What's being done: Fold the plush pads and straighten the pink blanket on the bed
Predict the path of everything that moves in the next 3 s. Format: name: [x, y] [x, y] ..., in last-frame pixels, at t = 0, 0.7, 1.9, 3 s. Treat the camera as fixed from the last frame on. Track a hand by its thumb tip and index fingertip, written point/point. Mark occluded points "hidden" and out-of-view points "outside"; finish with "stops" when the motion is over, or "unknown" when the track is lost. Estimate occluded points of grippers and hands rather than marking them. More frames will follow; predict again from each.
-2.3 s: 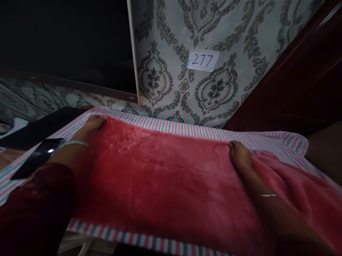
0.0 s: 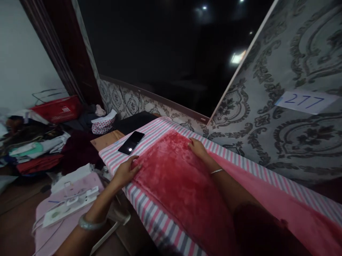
pink plush blanket: [208, 199] [185, 186] [275, 240] [271, 236]
left hand: [141, 165]/[139, 158] [132, 163]/[133, 156] [137, 162]/[134, 154] [219, 241]/[226, 227]
right hand: [188, 143]/[188, 139] [176, 130]/[177, 132] outside/[239, 242] outside/[240, 247]

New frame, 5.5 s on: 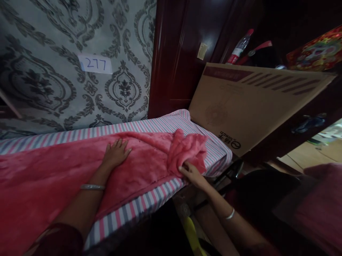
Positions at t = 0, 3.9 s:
pink plush blanket: [94, 174] [130, 155]
right hand: [178, 166]/[180, 164] [197, 132]/[194, 128]

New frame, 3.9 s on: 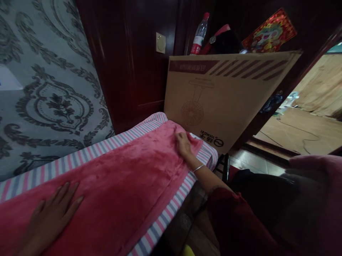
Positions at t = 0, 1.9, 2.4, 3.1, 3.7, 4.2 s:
pink plush blanket: [91, 203] [88, 203] [84, 199] [75, 204] [80, 194] [85, 197]
right hand: [176, 141]/[172, 136] [152, 143]/[154, 136] [203, 140]/[203, 135] [199, 140]/[203, 133] [201, 145]/[203, 138] [200, 146]/[202, 139]

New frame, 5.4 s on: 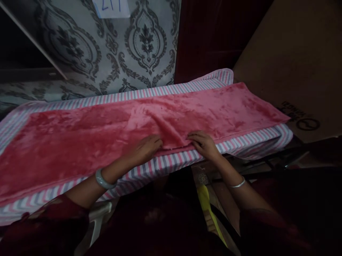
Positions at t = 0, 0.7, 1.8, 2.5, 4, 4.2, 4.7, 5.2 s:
pink plush blanket: [152, 127] [155, 128] [128, 133] [99, 139] [113, 145] [91, 151] [67, 157] [69, 163]
left hand: [157, 146]/[159, 149] [142, 160]/[146, 148] outside outside outside outside outside outside
right hand: [191, 139]/[184, 139] [188, 144]/[179, 139] [154, 141]/[149, 138] [89, 148]/[92, 149] [69, 121]/[68, 117] [66, 120]/[69, 117] [53, 124]/[60, 123] [50, 126]/[56, 127]

